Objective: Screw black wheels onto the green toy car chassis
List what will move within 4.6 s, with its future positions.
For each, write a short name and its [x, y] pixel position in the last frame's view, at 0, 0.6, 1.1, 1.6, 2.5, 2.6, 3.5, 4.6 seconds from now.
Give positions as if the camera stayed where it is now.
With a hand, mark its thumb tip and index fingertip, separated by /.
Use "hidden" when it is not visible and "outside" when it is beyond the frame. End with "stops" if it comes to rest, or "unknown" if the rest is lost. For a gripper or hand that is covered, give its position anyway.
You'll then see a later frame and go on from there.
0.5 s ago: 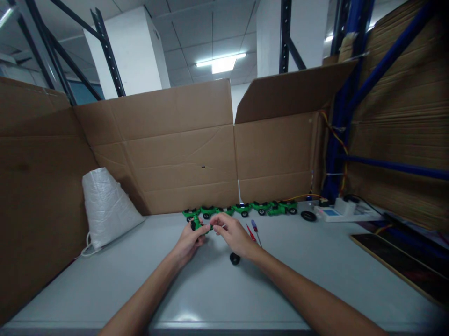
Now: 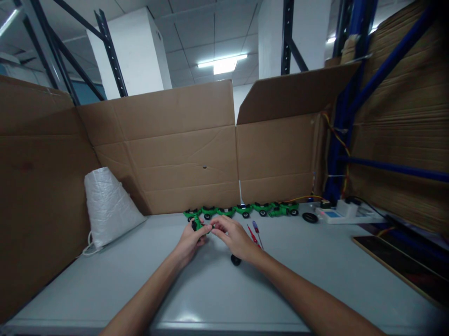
green toy car chassis: [200, 226] [202, 230] [204, 231] [204, 230] [207, 233] [208, 233] [205, 231] [203, 231]
left hand: [212, 226]/[203, 223] [205, 217]/[204, 223] [204, 217]/[203, 224] [201, 215]/[204, 221] [205, 219]/[209, 225] [206, 219]/[209, 225] [200, 215]/[206, 223] [194, 215]/[206, 225]
right hand: [213, 230]/[210, 229] [214, 228]/[213, 228] [216, 231]/[211, 223] [218, 229]/[215, 228] [224, 236]/[222, 234] [224, 237]/[222, 234] [221, 234]/[219, 233] [218, 234]/[217, 232]

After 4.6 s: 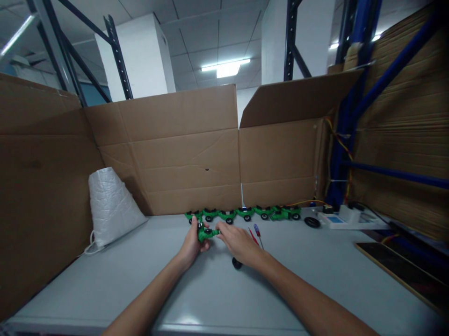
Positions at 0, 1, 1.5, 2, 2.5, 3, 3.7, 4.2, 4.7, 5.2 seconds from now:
left hand: [196, 217]/[207, 227] [195, 216]/[209, 226] [214, 229]/[210, 225] [219, 233]/[214, 230] stops
right hand: [220, 237]/[218, 235] [224, 231]/[221, 230] [224, 228]/[222, 227] [225, 225]/[222, 223] [226, 225]/[223, 223] [226, 226]/[222, 224] stops

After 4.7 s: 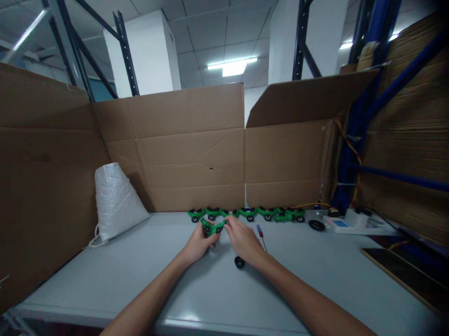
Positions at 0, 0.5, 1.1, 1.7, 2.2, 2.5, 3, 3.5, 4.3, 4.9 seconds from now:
left hand: [221, 235]/[213, 227] [221, 234]/[213, 227] [222, 234]/[214, 227] [216, 223]/[215, 226] [216, 224]/[211, 229] [216, 225]/[210, 229] [212, 220]/[214, 218] stops

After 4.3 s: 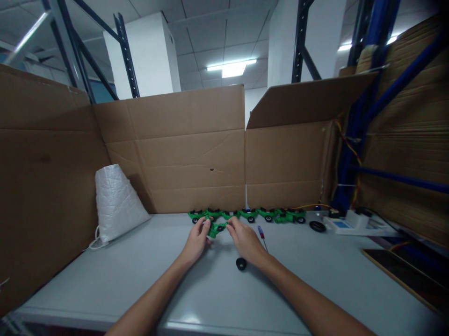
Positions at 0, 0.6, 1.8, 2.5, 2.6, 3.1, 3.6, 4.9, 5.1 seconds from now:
green toy car chassis: [215, 230] [215, 230] [219, 232] [225, 228] [223, 228] [218, 226] [217, 224] [224, 230] [222, 230]
black toy wheel: [241, 264] [241, 264] [241, 264] [241, 264] [241, 264] [241, 264] [242, 265] [233, 232] [233, 234]
left hand: [211, 221]/[213, 221] [211, 222]/[214, 227] [214, 225]/[216, 233] [222, 220]/[220, 231] [222, 219]/[218, 229] [214, 217]/[215, 225] [213, 220]/[214, 222] [229, 231]/[227, 229] [230, 232]/[227, 232]
right hand: [230, 227]/[228, 229] [230, 227]/[228, 230] [232, 227]/[229, 229] [240, 227]/[238, 228] [238, 229]/[238, 230] [242, 240]/[238, 241] [233, 255]/[235, 252] [235, 236]/[230, 231] [236, 238]/[231, 233]

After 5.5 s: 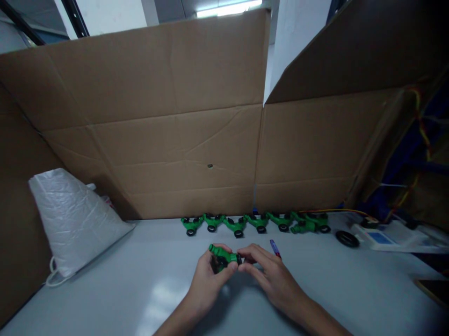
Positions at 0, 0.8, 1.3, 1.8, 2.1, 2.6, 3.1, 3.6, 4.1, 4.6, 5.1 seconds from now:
green toy car chassis: [224, 257] [231, 263] [231, 266] [238, 271] [224, 258] [224, 263] [226, 265] [225, 266] [228, 270] [230, 267] [218, 260]
black toy wheel: [239, 259] [247, 262] [250, 268] [254, 275] [238, 262] [237, 269] [238, 272] [239, 272] [242, 277] [244, 273] [230, 262]
left hand: [236, 265]/[229, 255] [243, 271]/[241, 262] [244, 273]/[241, 267] [250, 280]/[248, 272] [237, 266]/[233, 257] [235, 260]/[230, 262] [237, 263]/[230, 265] [238, 266]/[232, 267] [242, 271]/[236, 271] [241, 267]/[236, 266] [226, 250]/[221, 256]
right hand: [243, 265]/[237, 260] [246, 259]/[247, 282] [245, 259]/[245, 280] [248, 255]/[245, 269] [241, 263]/[242, 275] [239, 279]/[238, 263] [239, 279]/[240, 272] [239, 278]/[241, 278] [237, 282]/[243, 285] [240, 274]/[249, 288] [258, 268]/[247, 255]

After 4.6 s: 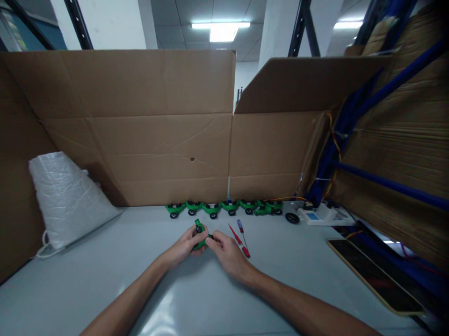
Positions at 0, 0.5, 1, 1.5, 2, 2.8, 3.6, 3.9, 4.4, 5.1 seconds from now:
green toy car chassis: [201, 234] [192, 231] [191, 232] [193, 233] [193, 234] [198, 234] [202, 232] [204, 230] stops
black toy wheel: [210, 238] [201, 231] [200, 229] [202, 232] [201, 233] [206, 232] [209, 234] stops
left hand: [208, 232]/[206, 236] [198, 222]/[196, 229] [197, 222]/[195, 232] [199, 225]/[200, 235] [200, 226]/[200, 235] [202, 224]/[208, 234] [204, 225]/[207, 241] [204, 225]/[211, 238] [206, 226]/[207, 234] [206, 228]/[209, 233]
right hand: [207, 239]/[214, 250] [224, 239]/[216, 230] [222, 240]/[217, 241] [215, 239]/[215, 243] [216, 236]/[211, 237] [217, 233]/[214, 231] [216, 234]/[213, 235] [216, 233]/[214, 235] [215, 235]/[213, 238] [217, 232]/[214, 235]

